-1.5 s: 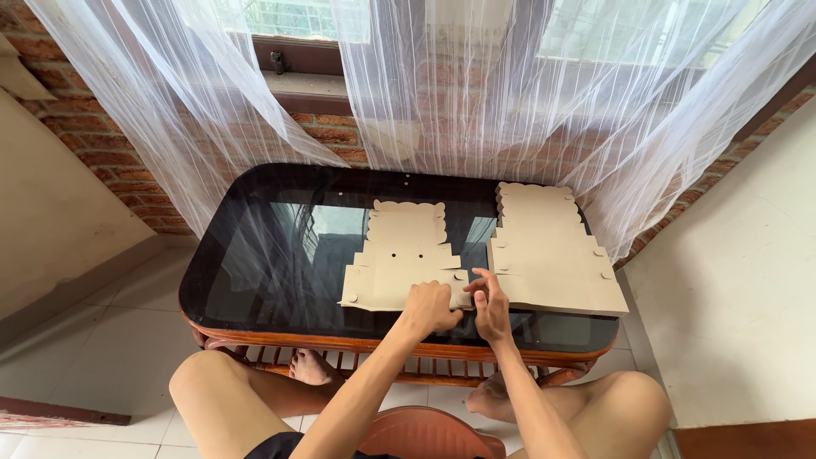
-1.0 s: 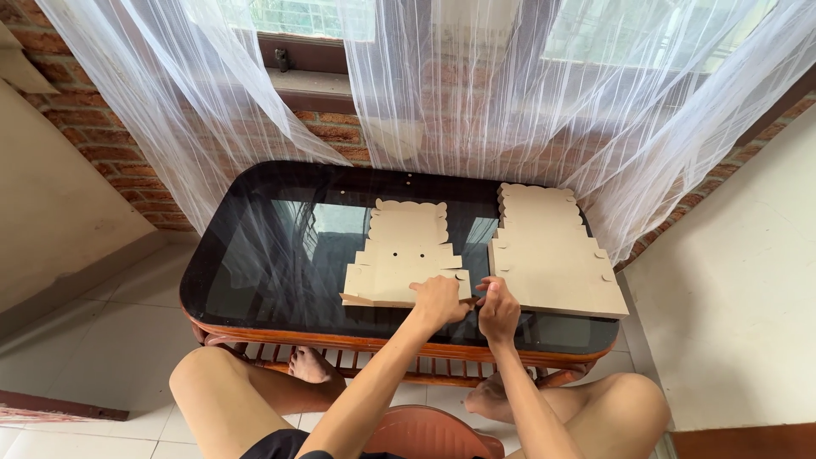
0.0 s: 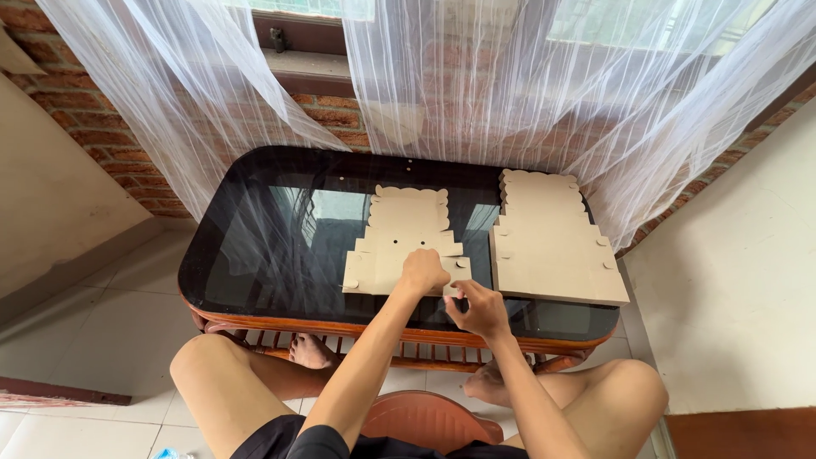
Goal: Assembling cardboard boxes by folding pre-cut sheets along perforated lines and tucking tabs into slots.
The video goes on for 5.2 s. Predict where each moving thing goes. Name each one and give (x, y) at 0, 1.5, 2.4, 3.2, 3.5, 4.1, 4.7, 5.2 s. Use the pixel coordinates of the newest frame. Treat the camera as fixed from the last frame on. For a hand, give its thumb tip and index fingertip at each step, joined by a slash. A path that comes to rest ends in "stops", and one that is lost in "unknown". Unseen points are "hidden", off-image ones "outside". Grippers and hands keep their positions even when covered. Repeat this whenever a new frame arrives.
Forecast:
right hand: (448, 296)/(451, 288) (470, 267)/(466, 275) (449, 277)/(443, 281) (455, 277)/(446, 276) (459, 279)/(449, 278) (444, 272)/(444, 283) stops

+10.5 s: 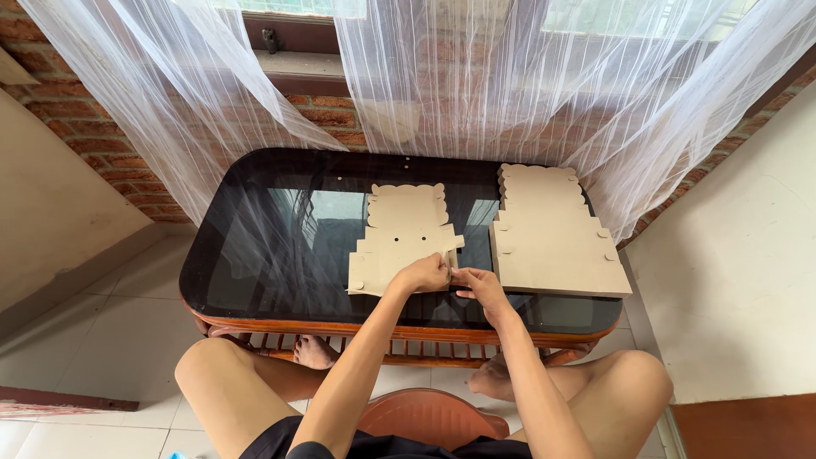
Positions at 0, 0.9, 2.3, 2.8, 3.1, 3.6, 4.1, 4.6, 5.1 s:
left hand: (447, 268)/(442, 273) (450, 271)/(446, 274) (448, 271)/(442, 270) (455, 261)/(445, 270) (454, 266)/(446, 273) (457, 274)/(442, 292) (385, 230)/(385, 251) (383, 301)/(383, 275) (382, 298)/(388, 296)
right hand: (453, 270)/(447, 273) (452, 271)/(449, 275) (451, 268)/(448, 272) (446, 275)/(448, 270) (444, 286)/(448, 269) (436, 292)/(455, 257) (445, 279)/(450, 265) (486, 269)/(470, 264) (427, 268)/(427, 258)

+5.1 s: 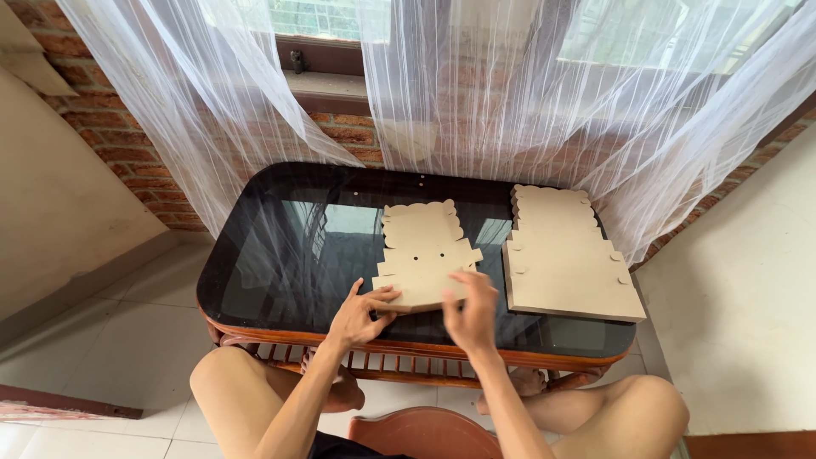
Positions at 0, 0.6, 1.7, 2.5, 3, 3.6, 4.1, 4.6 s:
left hand: (397, 314)/(402, 311) (378, 295)/(387, 290) (384, 297)/(376, 291) (391, 301)/(383, 310) (391, 300)/(385, 309) (399, 300)/(396, 297) (400, 291)/(395, 277) (396, 293)/(394, 300)
right hand: (443, 285)/(444, 275) (398, 303)/(407, 309) (408, 297)/(410, 305) (402, 297)/(410, 310) (398, 295)/(405, 315) (404, 296)/(411, 309) (405, 294)/(406, 305) (403, 293)/(407, 298)

